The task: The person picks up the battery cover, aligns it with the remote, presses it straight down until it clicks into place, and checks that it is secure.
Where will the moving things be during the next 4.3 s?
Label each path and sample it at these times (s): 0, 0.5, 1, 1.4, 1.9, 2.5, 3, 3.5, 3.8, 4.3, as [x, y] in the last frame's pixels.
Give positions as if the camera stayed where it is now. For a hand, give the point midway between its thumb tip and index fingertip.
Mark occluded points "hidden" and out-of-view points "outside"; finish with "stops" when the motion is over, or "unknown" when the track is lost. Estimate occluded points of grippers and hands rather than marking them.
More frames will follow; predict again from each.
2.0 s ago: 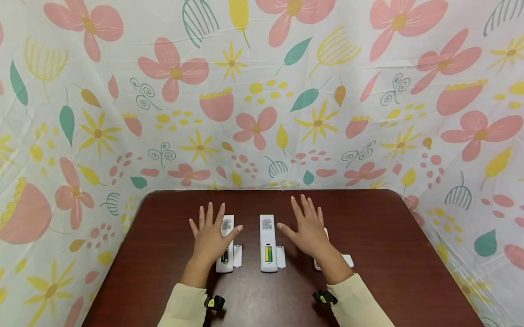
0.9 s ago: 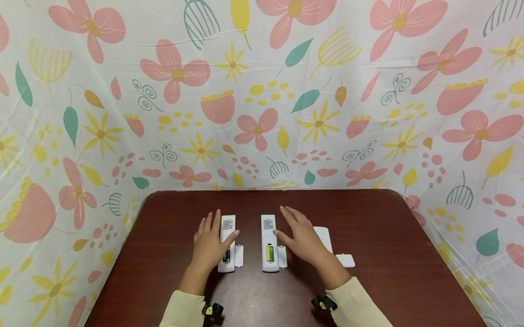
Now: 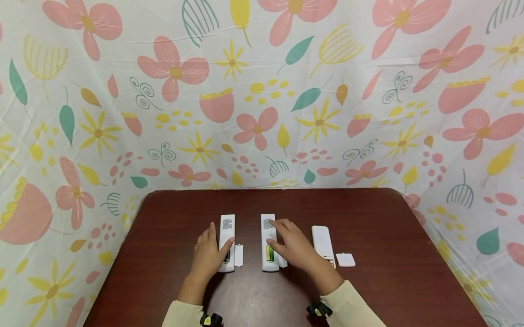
left hand: [230, 231] [230, 234] [231, 237] [229, 240] [231, 242] [233, 246] [233, 247] [234, 248] [235, 248] [238, 252]
right hand: [277, 231] [271, 236] [266, 242] [262, 245] [256, 248] [250, 251] [248, 250] stops

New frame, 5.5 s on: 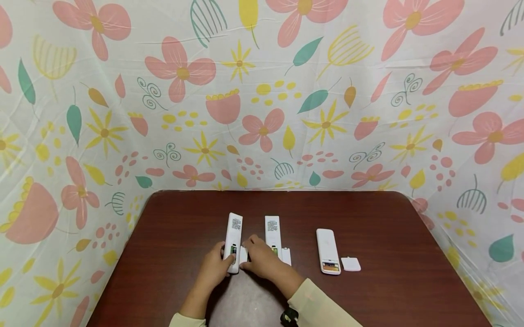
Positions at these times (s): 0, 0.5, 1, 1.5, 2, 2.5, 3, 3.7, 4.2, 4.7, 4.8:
white remote with dark batteries: [233, 243] [233, 243] [234, 242] [236, 240] [239, 237] [243, 236] [249, 234] [254, 234] [258, 234] stops
narrow white battery cover: [243, 255] [243, 254] [243, 254] [244, 251] [248, 249] [252, 247] [259, 245] [265, 241] [262, 241] stops
left hand: [239, 249] [239, 249] [238, 249] [240, 247] [245, 247] [249, 247] [255, 247] [260, 251] [264, 253] stops
right hand: [250, 255] [251, 254] [250, 251] [251, 249] [255, 248] [259, 245] [267, 243] [271, 238] [268, 239] stops

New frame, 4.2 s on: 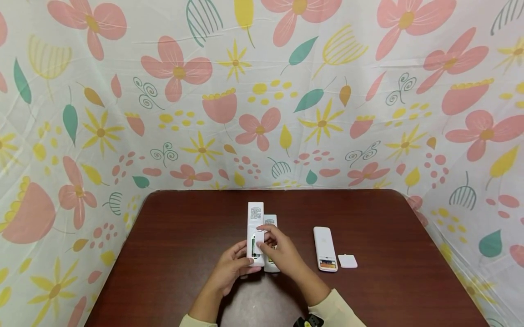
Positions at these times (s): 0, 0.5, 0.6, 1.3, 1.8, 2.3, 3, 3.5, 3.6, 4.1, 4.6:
right hand: [266, 237] [264, 239] [264, 239] [263, 242] [263, 242] [264, 242] [273, 228] [270, 231] [269, 231] stops

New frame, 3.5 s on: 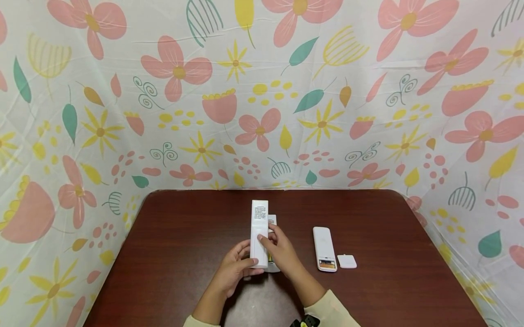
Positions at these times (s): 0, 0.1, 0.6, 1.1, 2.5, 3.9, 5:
white remote with dark batteries: [260, 233] [260, 234] [260, 235] [260, 235] [261, 236] [253, 235] [246, 234]
narrow white battery cover: [259, 248] [259, 248] [260, 249] [260, 250] [260, 251] [254, 249] [247, 248]
left hand: [265, 250] [265, 250] [266, 252] [266, 253] [266, 254] [259, 248] [251, 246]
right hand: [270, 231] [269, 231] [268, 233] [268, 235] [268, 235] [267, 234] [261, 238]

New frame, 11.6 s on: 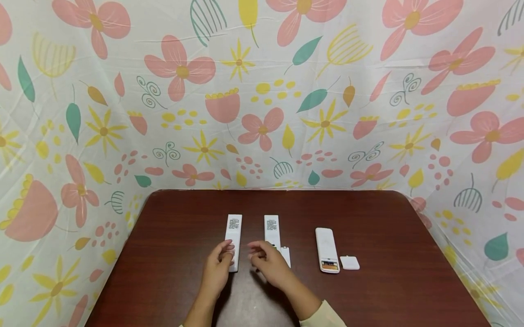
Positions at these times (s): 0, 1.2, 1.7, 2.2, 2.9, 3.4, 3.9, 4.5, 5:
left hand: [240, 246] [256, 249] [259, 252] [265, 256] [271, 260] [270, 260] [272, 257] [278, 257] [278, 256]
right hand: [257, 251] [282, 244] [291, 246] [293, 250] [290, 252] stops

